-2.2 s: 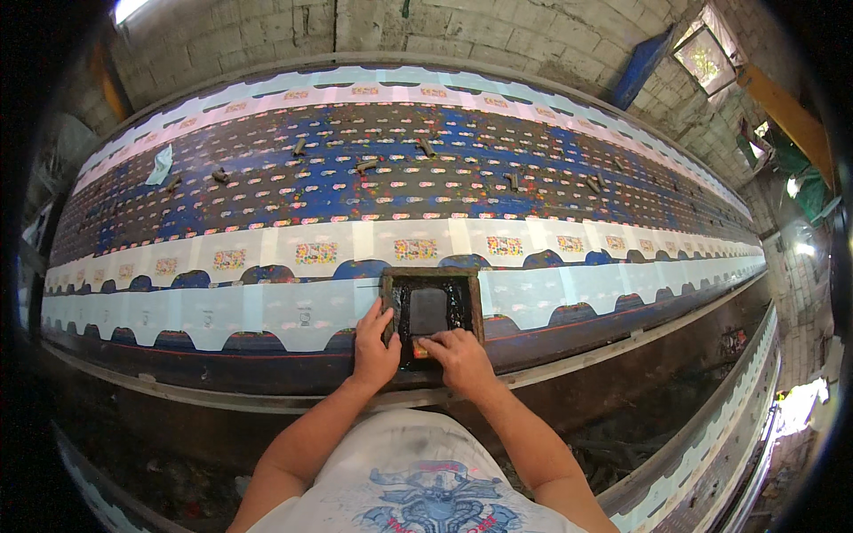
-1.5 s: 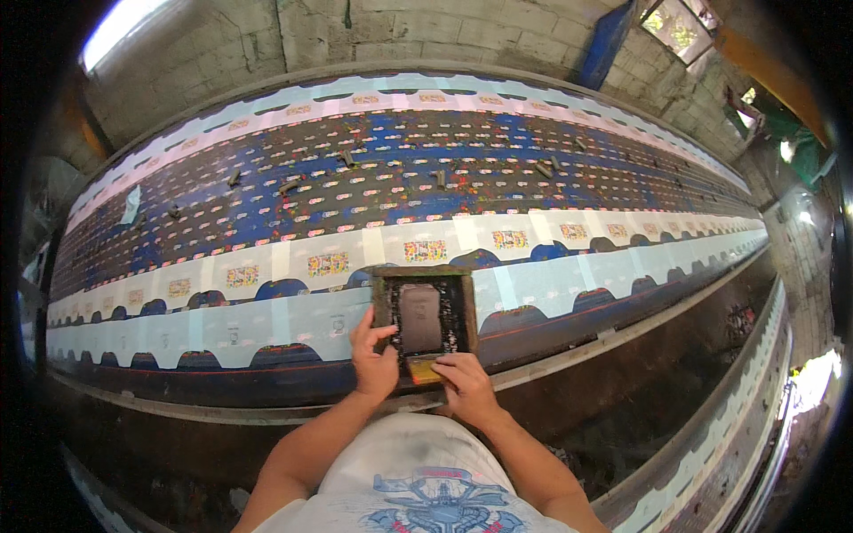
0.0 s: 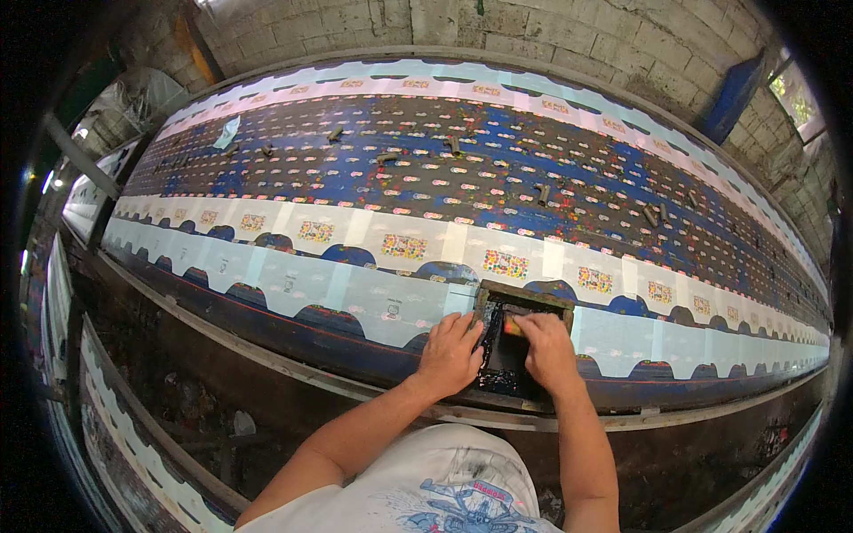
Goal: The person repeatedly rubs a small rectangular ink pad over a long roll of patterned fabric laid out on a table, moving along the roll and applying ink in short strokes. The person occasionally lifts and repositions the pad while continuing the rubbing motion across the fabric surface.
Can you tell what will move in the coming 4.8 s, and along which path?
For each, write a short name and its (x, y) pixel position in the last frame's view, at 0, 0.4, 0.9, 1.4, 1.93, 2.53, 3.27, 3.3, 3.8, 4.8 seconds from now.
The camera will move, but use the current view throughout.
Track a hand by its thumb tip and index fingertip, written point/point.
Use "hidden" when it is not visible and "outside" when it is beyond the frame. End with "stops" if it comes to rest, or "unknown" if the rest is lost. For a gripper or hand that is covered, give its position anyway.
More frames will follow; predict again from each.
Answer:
wooden screen printing frame: (514, 346) (516, 343) (512, 346) (514, 340) (593, 352) (612, 355) (617, 359) (618, 358) (620, 356) (645, 356)
small orange-yellow squeegee: (521, 326) (513, 373) (510, 346) (502, 383) (586, 396) (612, 394) (624, 340) (623, 345) (623, 338) (637, 395)
left hand: (478, 352)/(477, 323) (479, 350)/(482, 323) (474, 351)/(478, 325) (468, 358)/(482, 331) (550, 369)/(568, 352) (565, 369)/(576, 352) (583, 365)/(588, 344) (584, 364)/(589, 344) (584, 362)/(593, 341) (608, 375)/(623, 359)
right hand: (533, 344)/(518, 321) (530, 380)/(509, 361) (524, 361)/(508, 337) (514, 399)/(509, 380) (595, 407)/(597, 394) (622, 405)/(623, 392) (631, 350)/(622, 334) (630, 357)/(622, 340) (635, 348)/(624, 331) (643, 406)/(646, 392)

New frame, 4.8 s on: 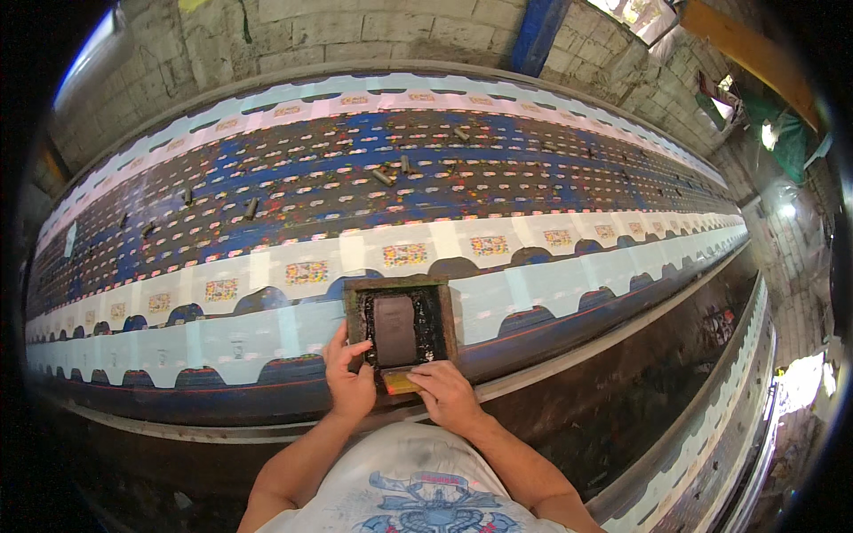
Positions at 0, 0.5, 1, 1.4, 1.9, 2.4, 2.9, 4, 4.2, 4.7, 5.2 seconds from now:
wooden screen printing frame: (400, 334) (468, 322) (468, 321) (479, 318) (478, 320) (478, 323) (474, 318) (556, 300) (550, 299) (565, 298) (563, 297)
small orange-yellow squeegee: (403, 381) (478, 366) (481, 364) (473, 294) (482, 355) (470, 308) (482, 359) (567, 336) (569, 330) (555, 286) (558, 282)
left hand: (363, 367)/(368, 346) (430, 348)/(434, 332) (430, 347)/(431, 327) (444, 341)/(431, 312) (440, 335)/(435, 312) (439, 338)/(432, 312) (436, 344)/(436, 317) (520, 323)/(523, 309) (524, 320)/(520, 299) (538, 312)/(532, 293) (534, 312)/(532, 293)
right hand: (422, 391)/(411, 376) (497, 373)/(489, 362) (493, 371)/(478, 359) (487, 300)/(469, 292) (499, 359)/(477, 348) (486, 318)/(465, 304) (498, 365)/(486, 351) (577, 342)/(570, 331) (579, 332)/(567, 325) (567, 296)/(554, 283) (571, 285)/(557, 276)

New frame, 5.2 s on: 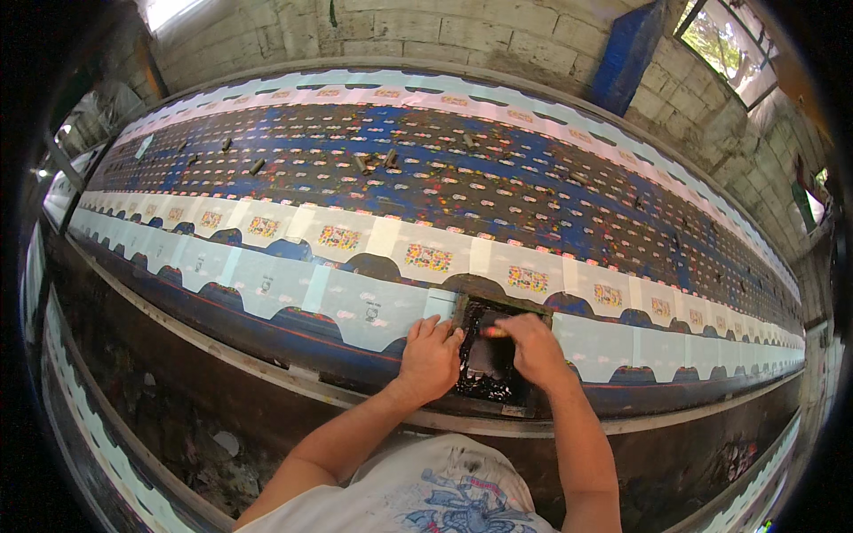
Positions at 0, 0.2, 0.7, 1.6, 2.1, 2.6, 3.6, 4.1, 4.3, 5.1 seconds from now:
wooden screen printing frame: (498, 352) (498, 355) (496, 351) (592, 362) (592, 362) (598, 363) (592, 367) (626, 363) (648, 366) (655, 366)
small orange-yellow squeegee: (501, 332) (499, 334) (479, 393) (585, 404) (595, 394) (594, 365) (589, 401) (623, 403) (648, 402) (663, 392)
left hand: (454, 353)/(460, 330) (456, 356)/(460, 333) (444, 365)/(460, 337) (549, 378)/(562, 361) (552, 378)/(561, 353) (565, 375)/(568, 349) (556, 377)/(567, 350) (587, 382)/(603, 367) (614, 383)/(627, 368) (628, 383)/(638, 359)
right hand: (518, 343)/(501, 324) (512, 351)/(496, 329) (491, 408)/(484, 389) (594, 417)/(596, 404) (606, 397)/(595, 386) (603, 377)/(595, 360) (595, 410)/(588, 392) (627, 412)/(631, 400) (650, 411)/(654, 398) (671, 395)/(663, 385)

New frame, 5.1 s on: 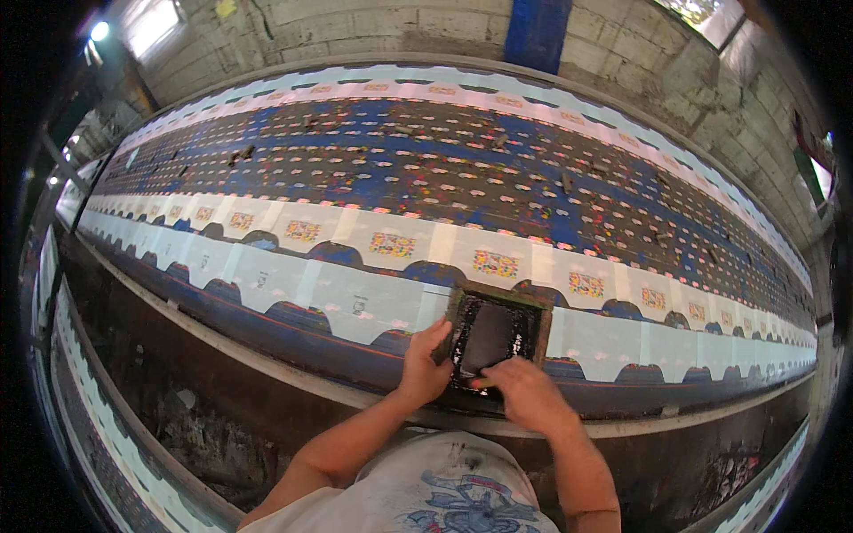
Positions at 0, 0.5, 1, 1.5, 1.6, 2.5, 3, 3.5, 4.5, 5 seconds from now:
wooden screen printing frame: (493, 346) (496, 345) (493, 350) (491, 351) (490, 349) (591, 359) stops
small orange-yellow squeegee: (486, 384) (490, 346) (498, 322) (482, 378) (478, 386) (583, 402) (587, 405) (605, 329) (594, 371) (591, 399)
left hand: (445, 361)/(451, 330) (452, 348)/(455, 329) (449, 349)/(454, 329) (448, 356)/(454, 329) (447, 358)/(453, 327) (545, 373)/(559, 353) (550, 373)/(560, 351) (568, 367)/(569, 346) (562, 370)/(567, 347) (550, 377)/(568, 349)
right hand: (504, 390)/(486, 372) (508, 364)/(492, 340) (516, 334)/(498, 314) (492, 397)/(480, 367) (489, 403)/(477, 375) (592, 415)/(591, 400) (596, 413)/(589, 399) (617, 343)/(607, 326) (604, 384)/(594, 363) (602, 409)/(600, 395)

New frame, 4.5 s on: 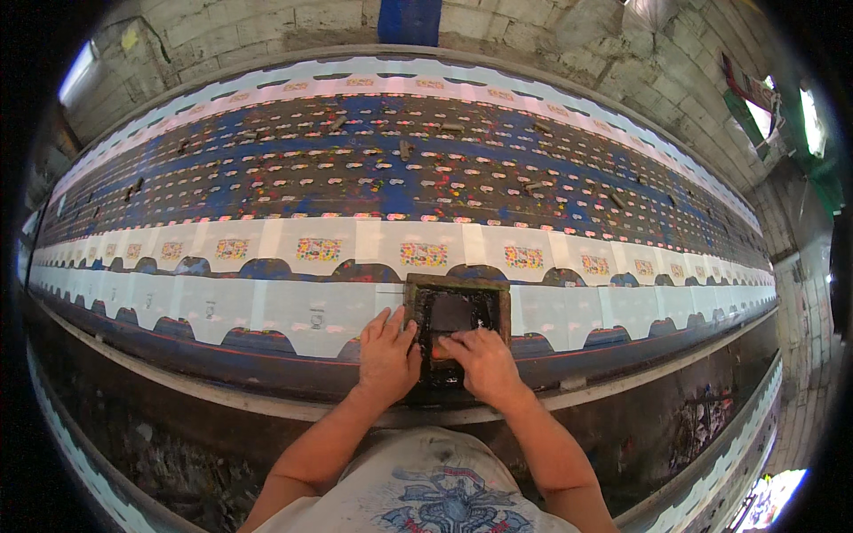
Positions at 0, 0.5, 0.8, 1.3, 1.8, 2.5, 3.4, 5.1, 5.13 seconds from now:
wooden screen printing frame: (456, 338) (452, 333) (506, 328) (561, 328) (560, 326) (566, 325) (566, 330) (625, 324) (624, 323)
small orange-yellow squeegee: (449, 348) (445, 381) (504, 376) (562, 371) (567, 367) (564, 355) (563, 367) (635, 354) (636, 351)
left hand: (413, 350)/(413, 324) (404, 359)/(414, 326) (459, 356)/(472, 332) (517, 351)/(527, 330) (522, 351)/(532, 330) (535, 340)/(530, 318) (531, 345)/(532, 318) (599, 345)/(605, 325) (599, 345)/(605, 325)
right hand: (467, 361)/(445, 339) (466, 391)/(455, 376) (522, 386)/(516, 374) (576, 381)/(573, 370) (577, 374)/(562, 361) (571, 364)/(559, 350) (571, 378)/(559, 360) (642, 361)/(634, 350) (645, 357)/(635, 347)

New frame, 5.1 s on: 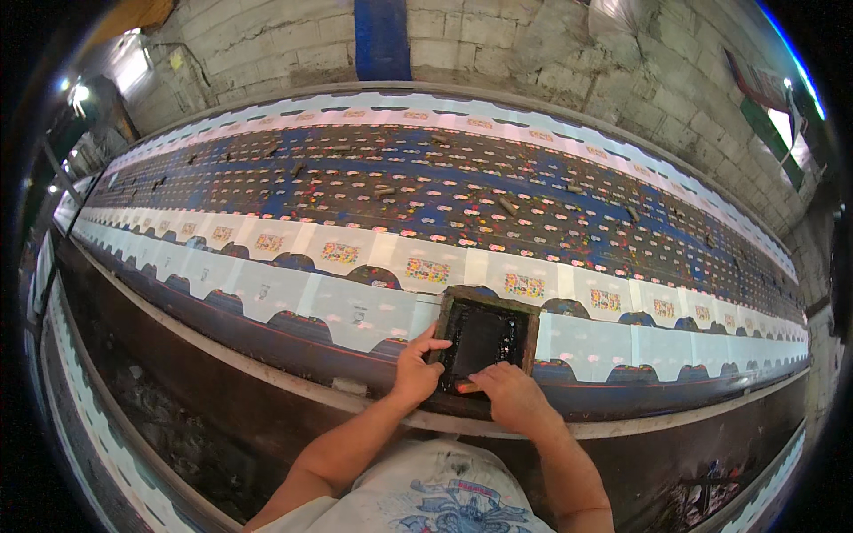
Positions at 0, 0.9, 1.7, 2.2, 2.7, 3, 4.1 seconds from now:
wooden screen printing frame: (485, 350) (488, 347) (487, 348) (483, 346) (575, 360) (578, 362) (594, 359)
small orange-yellow squeegee: (475, 385) (474, 384) (469, 388) (469, 392) (565, 400) (576, 401) (586, 375)
left hand: (438, 367)/(448, 345) (445, 354)/(449, 328) (445, 356)/(451, 331) (434, 363)/(449, 337) (528, 375)/(540, 353) (540, 374)/(551, 353) (559, 370)/(558, 347)
right hand: (492, 399)/(472, 379) (489, 393)/(471, 376) (481, 406)/(465, 381) (516, 398)/(524, 380) (598, 406)/(607, 389) (585, 419)/(585, 403) (592, 387)/(582, 369)

